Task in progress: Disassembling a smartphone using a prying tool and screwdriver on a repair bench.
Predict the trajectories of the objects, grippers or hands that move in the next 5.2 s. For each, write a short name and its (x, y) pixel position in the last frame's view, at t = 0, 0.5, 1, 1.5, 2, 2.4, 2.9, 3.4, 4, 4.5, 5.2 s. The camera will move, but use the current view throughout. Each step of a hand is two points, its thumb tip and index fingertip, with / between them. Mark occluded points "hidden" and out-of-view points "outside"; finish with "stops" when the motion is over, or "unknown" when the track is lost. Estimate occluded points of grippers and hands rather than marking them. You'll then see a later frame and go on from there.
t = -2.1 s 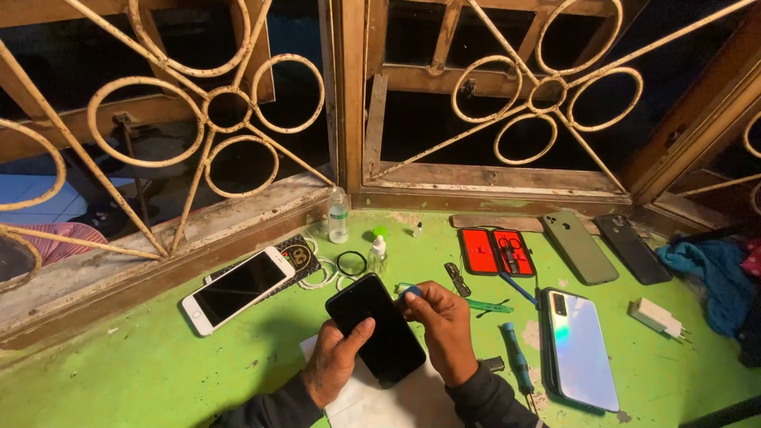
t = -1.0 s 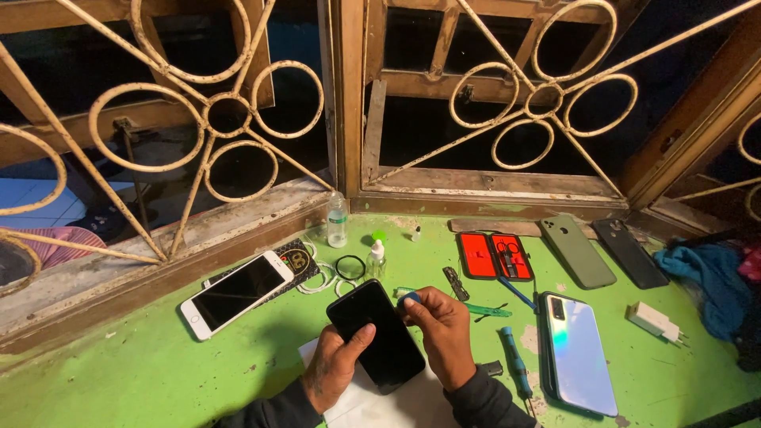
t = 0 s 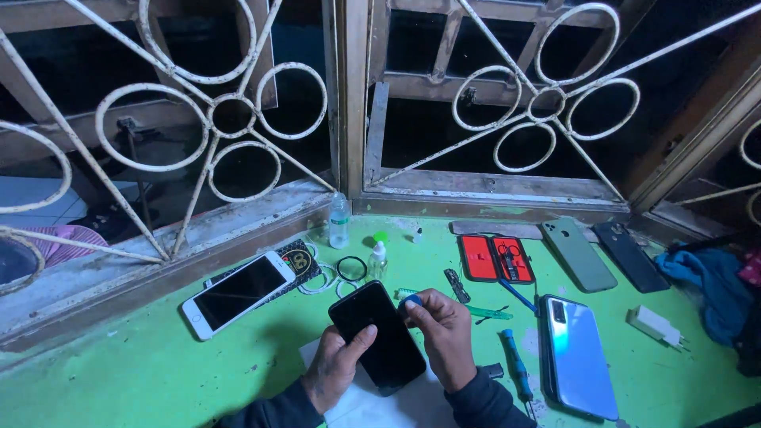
small blue prying pick: (413, 300) (413, 300) (417, 300) (431, 317) (418, 311) (407, 308) (408, 300) (407, 294) (405, 287) (401, 292) (404, 295)
left hand: (371, 329)/(375, 321) (372, 328)/(384, 319) (373, 328)/(383, 320) (376, 329)/(386, 323) (374, 329)/(384, 323) (375, 330)/(386, 330) (377, 334)/(390, 323) (380, 336)/(392, 322) (383, 339)/(390, 327) (384, 338)/(389, 320) (380, 338)/(384, 314)
right hand: (408, 301)/(406, 313) (408, 301)/(408, 314) (413, 301)/(407, 307) (429, 314)/(424, 308) (416, 309)/(416, 313) (407, 306)/(406, 321) (408, 303)/(405, 312) (408, 295)/(405, 307) (407, 291)/(401, 297) (404, 291)/(399, 291) (405, 294)/(401, 304)

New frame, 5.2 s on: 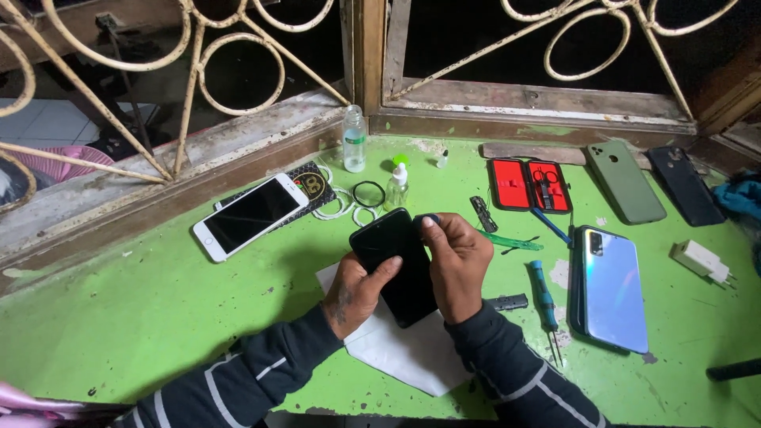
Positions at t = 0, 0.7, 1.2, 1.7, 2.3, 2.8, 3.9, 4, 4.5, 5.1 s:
black smartphone: (396, 266) (391, 259) (388, 255) (385, 253) (383, 248) (385, 248) (381, 248) (382, 247) stops
small blue prying pick: (427, 219) (424, 221) (425, 221) (426, 222) (424, 225) (429, 231) (431, 235) (431, 234) (432, 237) (434, 240)
left hand: (399, 262)/(403, 238) (393, 258)/(397, 242) (390, 251)/(397, 238) (388, 247)/(395, 234) (383, 238)/(390, 230) (382, 238)/(387, 228) (375, 229)/(379, 236) (373, 230)/(377, 236) (372, 228)/(373, 223) (371, 226)/(371, 223)
right hand: (428, 218)/(423, 228) (423, 221)/(420, 231) (424, 218)/(418, 232) (427, 217)/(423, 235) (425, 225)/(421, 241) (427, 227)/(425, 242) (428, 234)/(430, 255) (429, 233)/(431, 255) (430, 233)/(437, 261) (431, 234)/(443, 267)

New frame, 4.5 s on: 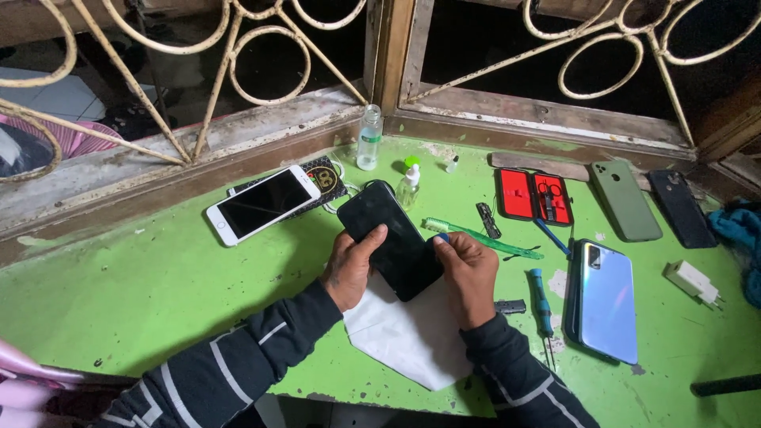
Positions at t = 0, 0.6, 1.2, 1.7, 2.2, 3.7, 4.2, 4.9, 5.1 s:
black smartphone: (390, 240) (389, 239) (387, 238) (387, 237) (386, 236) (381, 230) (392, 233) (402, 311) (390, 312)
small blue prying pick: (440, 238) (442, 241) (442, 244) (448, 254) (449, 256) (447, 263) (445, 256) (445, 257) (433, 260)
left hand: (383, 225)/(383, 220) (381, 222)/(381, 220) (382, 221)/(381, 214) (373, 228)/(374, 225) (364, 227)/(365, 224) (362, 224)/(363, 223) (390, 223)/(391, 219) (424, 285)/(434, 278) (419, 281)/(428, 274)
right hand: (438, 234)/(443, 261) (439, 235)/(449, 267) (440, 240)/(442, 266) (449, 256)/(442, 264) (452, 257)/(444, 261) (443, 262)/(440, 270) (440, 256)/(437, 263) (427, 263)/(433, 263) (420, 265)/(424, 268)

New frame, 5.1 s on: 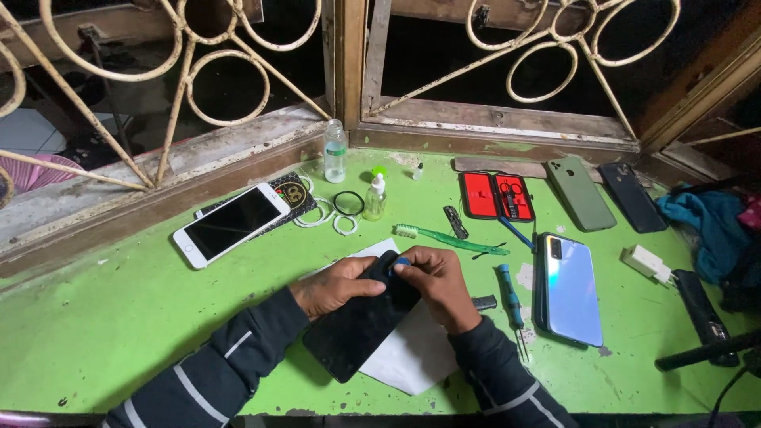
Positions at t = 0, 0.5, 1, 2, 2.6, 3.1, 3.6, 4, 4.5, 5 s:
black smartphone: (364, 316) (371, 313) (371, 313) (370, 309) (369, 306) (366, 304) (364, 301) (363, 298) (365, 296) (373, 287)
small blue prying pick: (402, 262) (412, 245) (412, 243) (417, 248) (422, 249) (425, 249) (428, 250) (429, 250) (429, 248) (405, 261)
left hand: (390, 283)/(398, 276) (404, 288)/(397, 252) (396, 283)/(405, 274) (395, 275)/(400, 270) (389, 272)/(396, 266) (378, 271)/(386, 261) (361, 272)/(368, 263) (359, 268)/(365, 260) (361, 266)/(367, 256) (375, 257)/(378, 238)
right hand: (390, 268)/(394, 271) (405, 246)/(409, 254) (406, 244)/(409, 257) (410, 249)/(409, 258) (415, 251)/(414, 262) (419, 251)/(417, 261) (423, 252)/(417, 260) (424, 251)/(417, 259) (424, 247)/(420, 258) (397, 265)/(397, 275)

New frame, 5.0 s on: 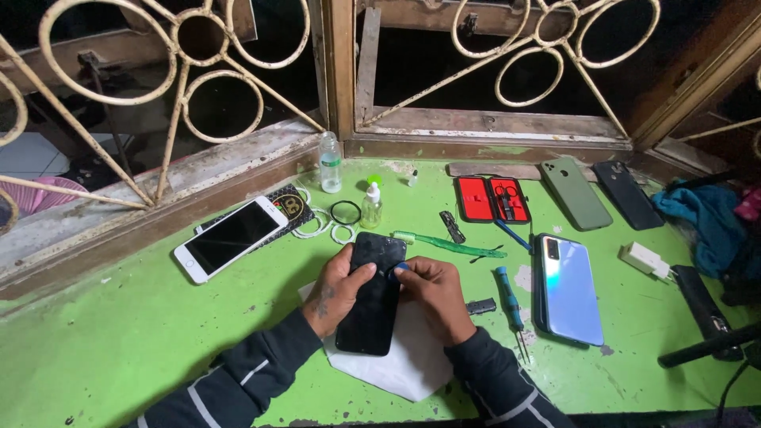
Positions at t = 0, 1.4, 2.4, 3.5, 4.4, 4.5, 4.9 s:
black smartphone: (371, 294) (403, 294) (401, 294) (394, 286) (382, 272) stops
small blue prying pick: (401, 266) (404, 254) (411, 256) (422, 258) (435, 256) stops
left hand: (372, 264)/(374, 245) (402, 280)/(400, 285) (395, 277)/(395, 279) (376, 267)/(375, 274) (358, 254)/(358, 258) stops
right hand: (393, 270)/(394, 281) (403, 255)/(401, 254) (409, 257)/(407, 259) (421, 259)/(419, 260) (435, 257)/(431, 259) (435, 259)/(431, 262) (436, 262)/(432, 266)

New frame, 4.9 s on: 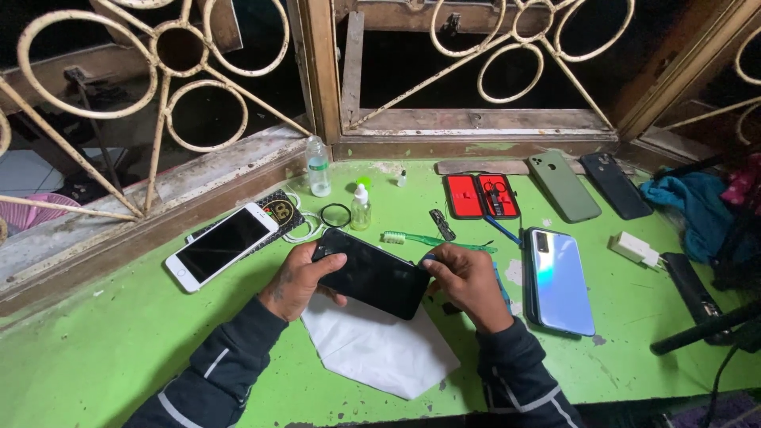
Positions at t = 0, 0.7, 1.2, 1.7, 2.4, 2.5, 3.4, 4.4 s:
black smartphone: (371, 273) (371, 271) (355, 259) stops
left hand: (346, 256)/(345, 261) (344, 253)/(350, 257) (374, 273)/(376, 308) (371, 273)/(377, 305) (372, 275)/(377, 302) (372, 274)/(373, 302) (366, 284)/(367, 267) (363, 282)/(367, 273)
right hand: (427, 262)/(422, 266) (425, 257)/(422, 265) (412, 256)/(411, 267) (413, 257)/(411, 269) (416, 258)/(411, 265) (417, 257)/(415, 268) (416, 257)/(412, 265) (415, 263)/(412, 270)

